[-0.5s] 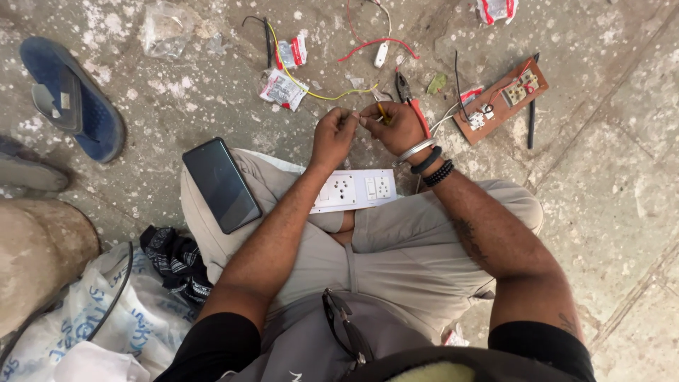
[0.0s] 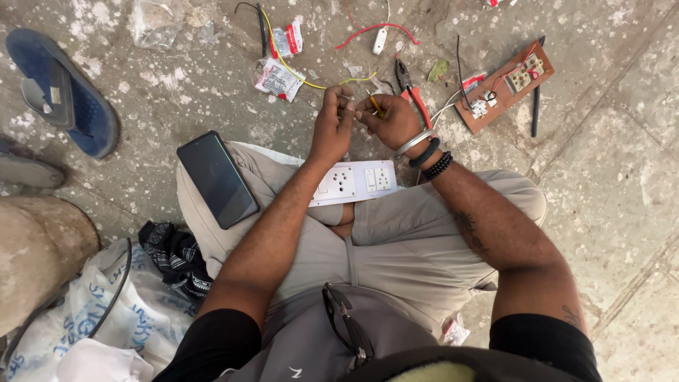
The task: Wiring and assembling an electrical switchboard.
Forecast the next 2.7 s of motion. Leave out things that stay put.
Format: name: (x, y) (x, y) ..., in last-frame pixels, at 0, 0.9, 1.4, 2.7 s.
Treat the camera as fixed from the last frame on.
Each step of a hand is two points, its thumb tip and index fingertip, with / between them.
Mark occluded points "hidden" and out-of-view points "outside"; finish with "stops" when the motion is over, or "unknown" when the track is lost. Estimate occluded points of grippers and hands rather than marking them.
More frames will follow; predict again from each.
white switchboard panel: (351, 183) (351, 183) (356, 177) (348, 80)
small yellow screwdriver: (376, 104) (377, 101) (378, 104) (419, 70)
left hand: (352, 104)/(349, 90) (354, 103)/(356, 88) (358, 128)/(353, 129) (320, 93)/(324, 86)
right hand: (357, 115)/(360, 115) (359, 111)/(362, 110) (372, 110)/(375, 107) (401, 69)/(410, 69)

